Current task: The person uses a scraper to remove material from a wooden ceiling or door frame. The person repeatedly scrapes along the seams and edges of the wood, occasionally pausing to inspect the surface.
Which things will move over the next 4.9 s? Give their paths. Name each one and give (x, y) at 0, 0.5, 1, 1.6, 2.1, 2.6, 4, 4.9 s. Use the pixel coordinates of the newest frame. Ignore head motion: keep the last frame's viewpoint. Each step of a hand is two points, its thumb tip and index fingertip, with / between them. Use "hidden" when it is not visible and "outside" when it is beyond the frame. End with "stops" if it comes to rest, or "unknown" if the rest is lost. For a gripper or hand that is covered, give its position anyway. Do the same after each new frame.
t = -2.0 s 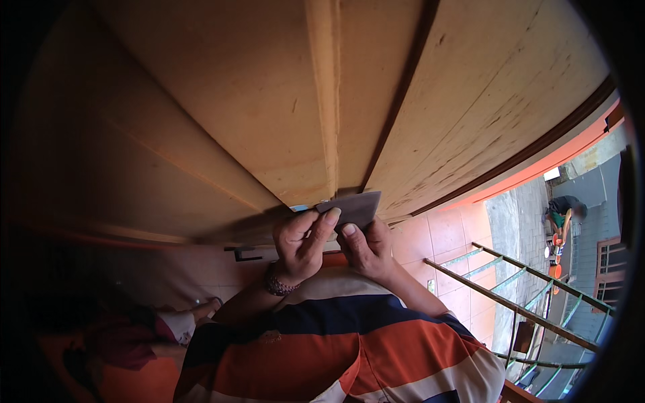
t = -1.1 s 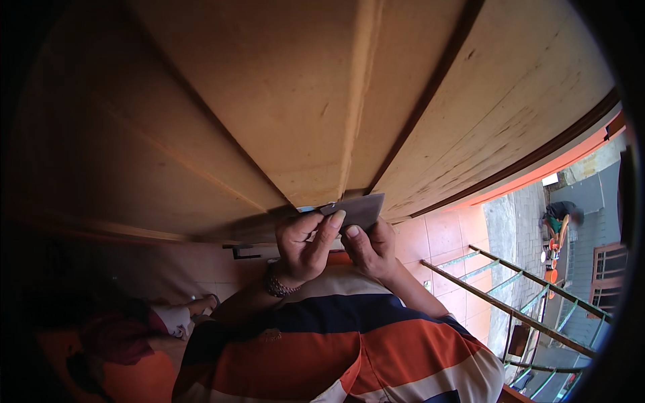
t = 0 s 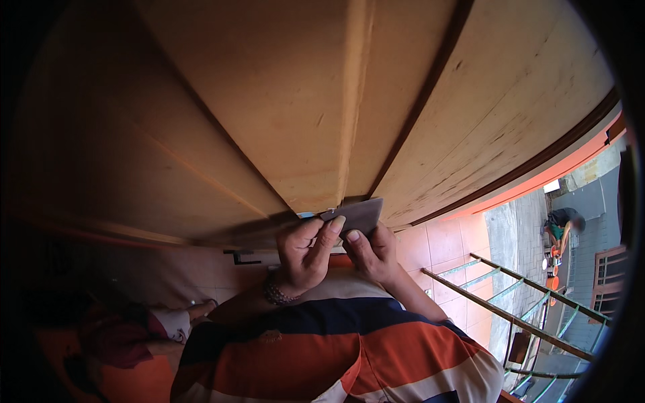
metal scraper with wooden handle: (360, 217) (360, 213) (357, 219) (349, 214) (343, 209) (328, 225) (332, 221) (333, 222)
left hand: (336, 221)/(335, 234) (335, 216)/(332, 234) (334, 220)/(331, 238) (325, 215)/(318, 238) (318, 212)/(320, 227) (312, 234)/(317, 219) (315, 223)/(319, 214) (316, 225)/(319, 215)
right hand: (349, 231)/(343, 230) (350, 230)/(344, 222) (347, 234)/(341, 226) (339, 232)/(333, 222) (335, 227)/(333, 219) (325, 248)/(325, 230) (327, 241)/(331, 230) (331, 244)/(343, 230)

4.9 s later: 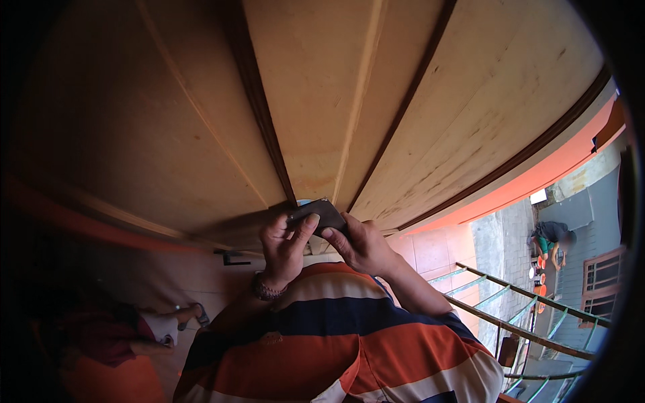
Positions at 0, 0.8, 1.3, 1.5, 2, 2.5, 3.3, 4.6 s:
metal scraper with wooden handle: (326, 217) (327, 212) (328, 219) (329, 221) (330, 226) (330, 265) (332, 273) (389, 240)
left hand: (311, 217)/(314, 208) (310, 213)/(313, 202) (313, 221)/(315, 209) (312, 222)/(315, 211) (313, 229)/(313, 217) (283, 242)/(280, 247) (303, 273)/(301, 273) (310, 243)/(302, 233)
right hand: (324, 237)/(335, 226) (324, 233)/(337, 226) (324, 240)/(338, 231) (325, 240)/(337, 233) (324, 244)/(335, 234) (337, 280)/(349, 276) (334, 286)/(341, 281) (374, 244)/(374, 228)

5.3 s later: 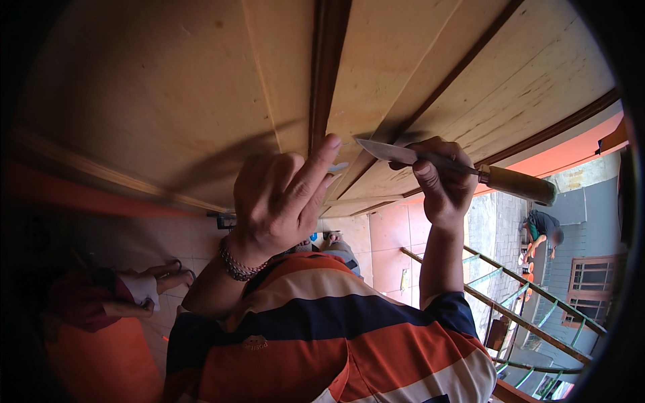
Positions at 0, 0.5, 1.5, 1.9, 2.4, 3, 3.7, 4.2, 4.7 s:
metal scraper with wooden handle: (428, 161) (438, 137) (429, 150) (444, 146) (432, 151) (441, 148) (437, 150) (434, 159) (433, 164)
left hand: (321, 174)/(325, 133) (295, 164)/(293, 125) unknown
right hand: (418, 166)/(418, 148) (429, 146)/(430, 124) (413, 154)/(423, 132) (432, 147)/(436, 133) (409, 151)/(417, 135) (419, 149)/(426, 134) (408, 152)/(419, 134) (407, 159)/(411, 146) (405, 161)/(412, 149)

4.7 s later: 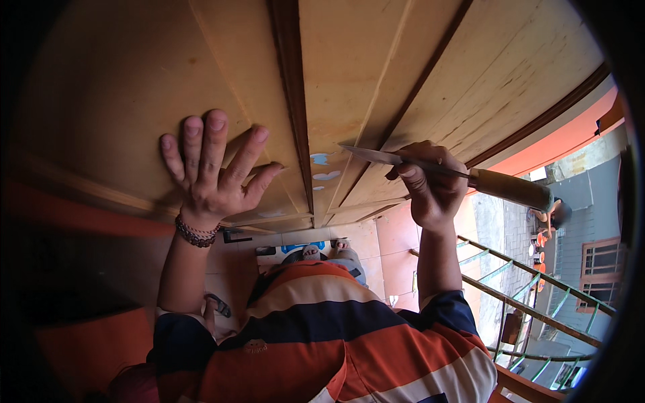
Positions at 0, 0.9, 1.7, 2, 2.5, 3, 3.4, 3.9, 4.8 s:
metal scraper with wooden handle: (423, 166) (426, 173) (414, 181) (423, 177) (423, 178) (422, 176) (415, 176) (408, 179) (417, 182)
left hand: (279, 166)/(260, 124) (268, 168)/(245, 127) unknown
right hand: (395, 166)/(401, 153) (394, 174)/(401, 167) (383, 176)/(390, 171) (385, 174)/(391, 167) (388, 176)/(396, 170) (386, 175)/(395, 171) (377, 177)/(382, 168) (373, 175)/(377, 167) (383, 176)/(387, 169)

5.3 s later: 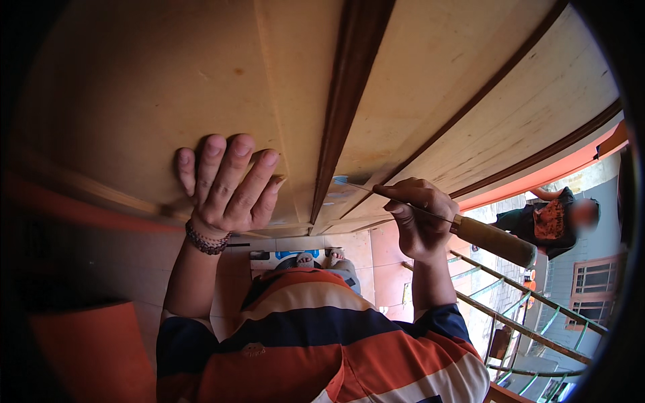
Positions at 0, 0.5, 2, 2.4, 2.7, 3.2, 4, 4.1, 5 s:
metal scraper with wooden handle: (425, 211) (431, 206) (451, 205) (448, 204) (448, 205) (415, 248) (359, 239) (366, 231) (392, 197)
right hand: (392, 200)/(395, 193) (390, 193)/(394, 185) (418, 200)/(420, 191) (411, 196)/(412, 188) (417, 215)/(425, 211) (391, 259)/(390, 245) (373, 273)/(365, 258) (381, 268)/(373, 256) (391, 227)/(384, 219)

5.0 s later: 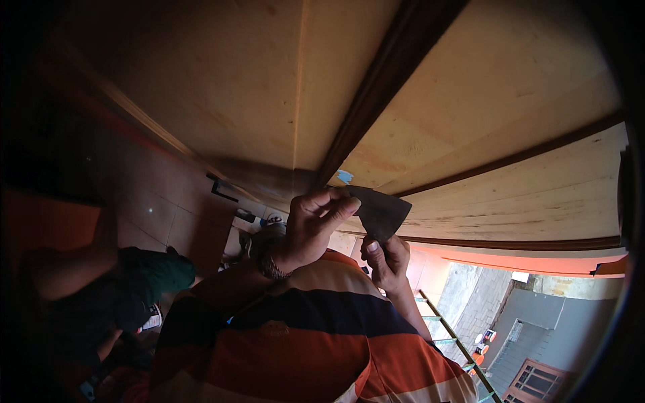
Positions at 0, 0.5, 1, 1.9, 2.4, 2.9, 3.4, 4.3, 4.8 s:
metal scraper with wooden handle: (380, 217) (383, 215) (382, 212) (381, 212) (380, 201) (380, 215) (380, 215) (375, 213) (372, 212)
left hand: (353, 204)/(357, 205) (354, 204)/(356, 205) (355, 201)/(357, 202) (355, 198)/(357, 202) (353, 189)/(355, 193) (352, 203)/(354, 206) (353, 205)/(356, 205) (349, 202)/(354, 203) (348, 199)/(352, 202)
right hand: (367, 244)/(364, 234) (369, 243)/(367, 229) (370, 240)/(369, 227) (368, 238)/(367, 227) (368, 232)/(365, 219) (367, 241)/(364, 232) (367, 239)/(364, 234) (354, 241)/(350, 234) (354, 233)/(350, 218)

